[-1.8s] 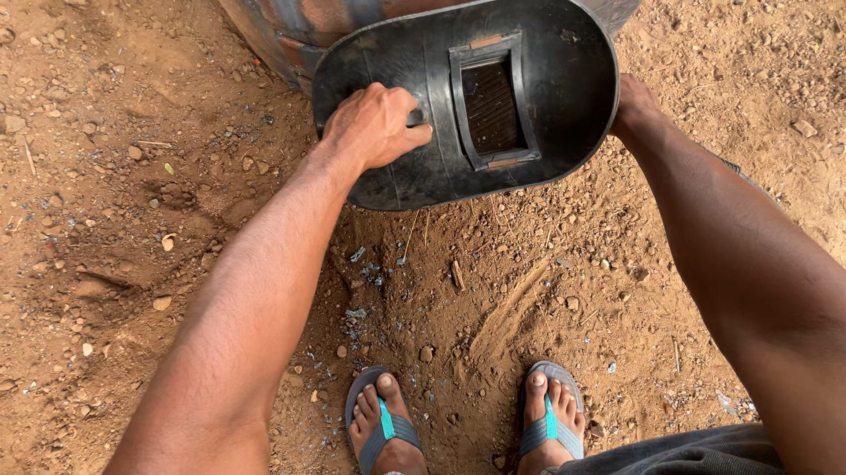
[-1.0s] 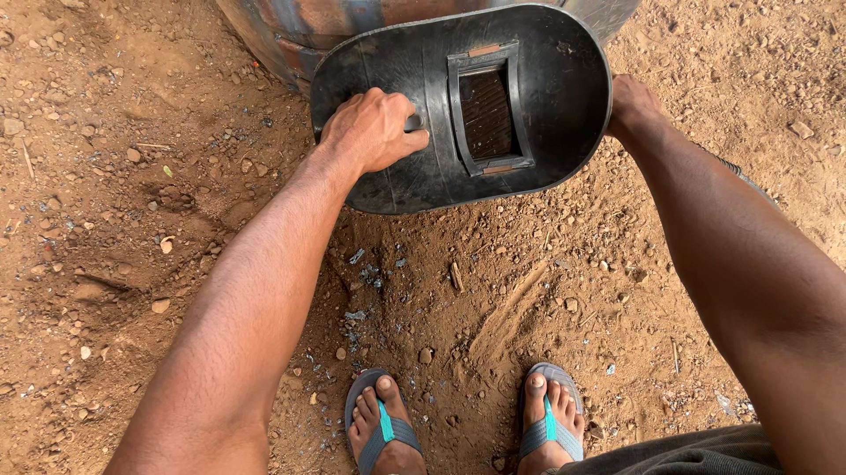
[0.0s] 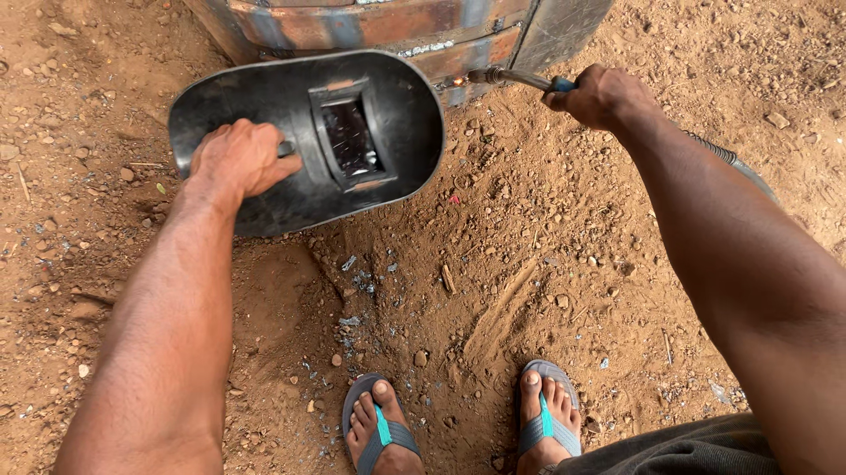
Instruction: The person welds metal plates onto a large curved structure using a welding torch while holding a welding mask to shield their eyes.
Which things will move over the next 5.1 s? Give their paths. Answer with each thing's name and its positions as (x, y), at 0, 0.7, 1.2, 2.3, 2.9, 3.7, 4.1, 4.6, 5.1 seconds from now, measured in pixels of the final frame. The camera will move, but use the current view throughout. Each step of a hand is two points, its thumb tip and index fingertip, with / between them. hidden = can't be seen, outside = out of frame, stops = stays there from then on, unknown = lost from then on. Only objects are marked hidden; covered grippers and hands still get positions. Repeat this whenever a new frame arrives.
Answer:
black handheld welding mask: (307, 142) (451, 112) (450, 120) (264, 181) (220, 168) (211, 160) (203, 165) (186, 167) (189, 178)
welding torch with blue handle: (571, 88) (609, 103) (607, 104) (594, 136) (571, 136) (569, 180) (591, 139) (562, 130) (554, 134)
left hand: (297, 166)/(269, 152) (409, 140)/(394, 126) (409, 147)/(399, 130) (253, 200)/(227, 184) (215, 190)/(181, 178) (218, 186)/(186, 170) (213, 188)/(174, 178) (196, 194)/(157, 185) (198, 198)/(163, 186)
right hand: (547, 95)/(582, 102) (562, 92)/(589, 108) (565, 91)/(586, 102) (573, 139)/(588, 150) (565, 151)/(578, 153) (579, 209)/(574, 205) (602, 160)/(604, 158) (569, 156)/(564, 144) (554, 159)/(556, 147)

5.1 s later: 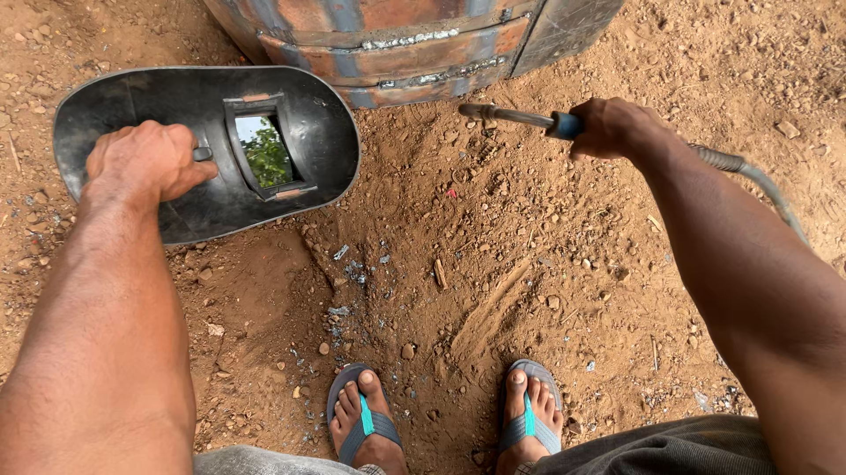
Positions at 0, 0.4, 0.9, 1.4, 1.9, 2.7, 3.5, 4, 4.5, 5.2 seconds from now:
black handheld welding mask: (208, 153) (203, 168) (208, 173) (215, 170) (212, 160) (221, 164) (221, 159) (212, 163) (236, 151) (265, 115)
welding torch with blue handle: (576, 128) (547, 113) (546, 116) (547, 116) (528, 137) (543, 115) (532, 127) (527, 122) (531, 117) (585, 116)
left hand: (216, 173)/(182, 159) (209, 188)/(176, 176) (212, 195)/(179, 183) (221, 194)/(186, 182) (218, 186)/(183, 175) (226, 189)/(191, 175) (227, 187)/(191, 172) (221, 191)/(187, 178) (240, 177)/(209, 164) (259, 146)/(233, 119)
right hand: (575, 154)/(578, 141) (548, 134)/(551, 122) (550, 136)/(552, 123) (547, 137)/(549, 120) (533, 153)/(531, 149) (543, 136)/(547, 126) (526, 148)/(527, 140) (536, 133)/(536, 132) (544, 127)/(549, 133) (596, 135)/(591, 125)

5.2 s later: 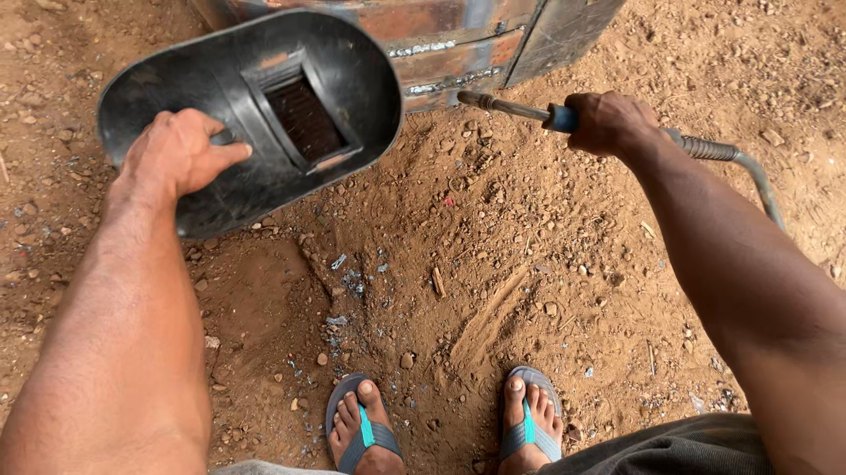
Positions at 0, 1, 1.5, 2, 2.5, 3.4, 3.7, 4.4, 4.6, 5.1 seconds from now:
black handheld welding mask: (251, 121) (429, 107) (440, 112) (438, 107) (373, 94) (332, 81) (402, 94) (444, 103) stops
welding torch with blue handle: (571, 120) (593, 119) (600, 117) (597, 116) (563, 106) (567, 92) (573, 93) (609, 104) stops
left hand: (245, 153)/(218, 125) (393, 133)/(381, 107) (397, 137)/(389, 112) (396, 134)/(388, 109) (349, 127)/(332, 107) (310, 113)/(285, 88) (369, 125)/(352, 103) (398, 130)/(385, 119) (397, 128)/(382, 120) (400, 125)/(388, 111)
right hand: (582, 138)/(578, 129) (554, 125)/(580, 125) (558, 123)/(577, 121) (557, 132)/(586, 130) (567, 130)/(569, 115) (563, 122)/(568, 94) (567, 121)/(577, 98) (561, 113)/(593, 104) stops

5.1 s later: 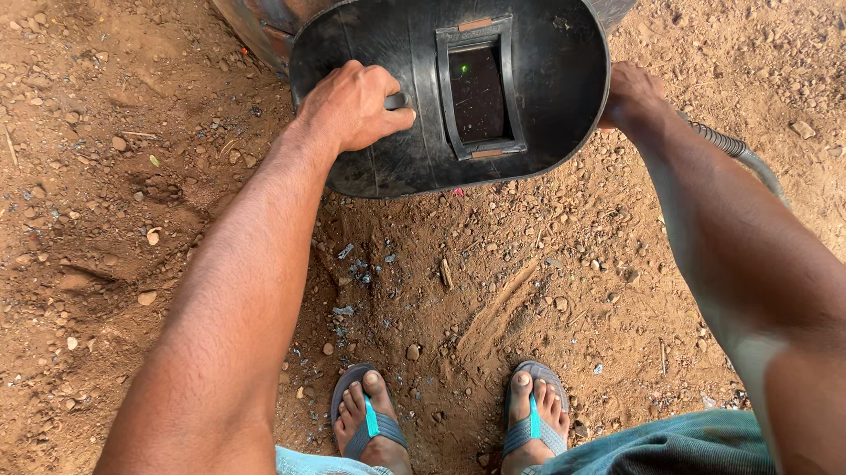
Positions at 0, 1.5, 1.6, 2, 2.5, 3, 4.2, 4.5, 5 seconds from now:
right hand: (564, 112)/(598, 104) (568, 115)/(600, 109) (568, 117)/(600, 106) (573, 107)/(597, 105) (573, 117)/(598, 105) (569, 119)/(601, 107) (578, 111)/(604, 105) stops

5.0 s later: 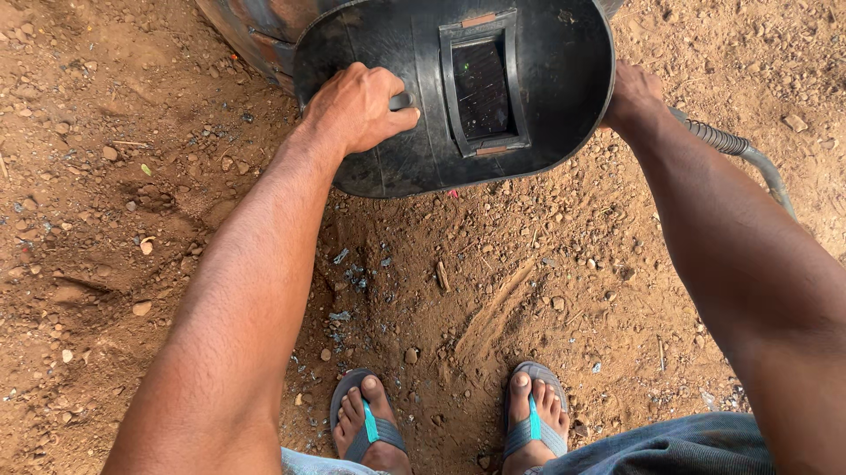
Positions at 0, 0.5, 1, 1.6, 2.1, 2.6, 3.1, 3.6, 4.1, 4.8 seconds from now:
black handheld welding mask: (455, 88) (455, 88) (455, 89) (455, 90) (454, 91) (276, 83) (266, 67) (320, 64) (440, 86) (459, 93)
welding torch with blue handle: (617, 98) (618, 98) (618, 98) (619, 94) (618, 94) (580, 83) (567, 83) (568, 86) (606, 94) (620, 93)
left hand: (408, 113)/(395, 99) (411, 114)/(397, 96) (409, 116)/(396, 98) (410, 116)/(397, 97) (409, 117)/(396, 100) (266, 120)/(240, 101) (258, 105)/(223, 85) (303, 96)/(276, 86) (405, 112)/(382, 95) (412, 115)/(398, 98)
right hand: (572, 113)/(593, 88) (570, 113)/(596, 90) (569, 116)/(594, 86) (572, 108)/(597, 93) (570, 103)/(600, 97) (582, 110)/(588, 93) (573, 110)/(578, 98) (575, 113)/(578, 97) (568, 104)/(593, 91) (579, 100)/(596, 93)

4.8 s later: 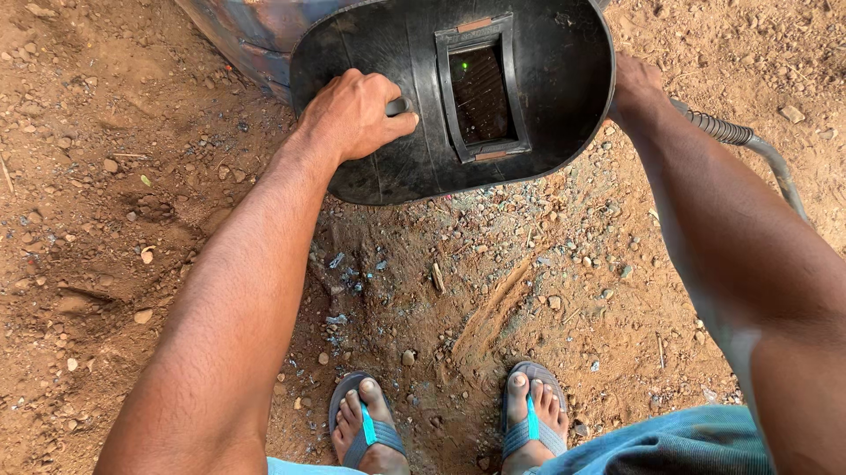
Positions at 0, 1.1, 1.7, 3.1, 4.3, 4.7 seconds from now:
black handheld welding mask: (452, 95) (456, 92) (456, 93) (454, 97) (272, 130) (284, 122)
welding torch with blue handle: (619, 90) (623, 90) (624, 92) (619, 92) (572, 94) (578, 93)
left hand: (406, 118)/(393, 101) (409, 114)/(396, 99) (410, 114)/(397, 99) (409, 117)/(394, 105) (276, 155)/(246, 133) (281, 142)/(246, 133)
right hand: (577, 98)/(594, 90) (579, 93)/(599, 90) (578, 93)/(597, 91) (579, 101)/(599, 93) (586, 102)/(588, 104) (589, 109)/(590, 107)

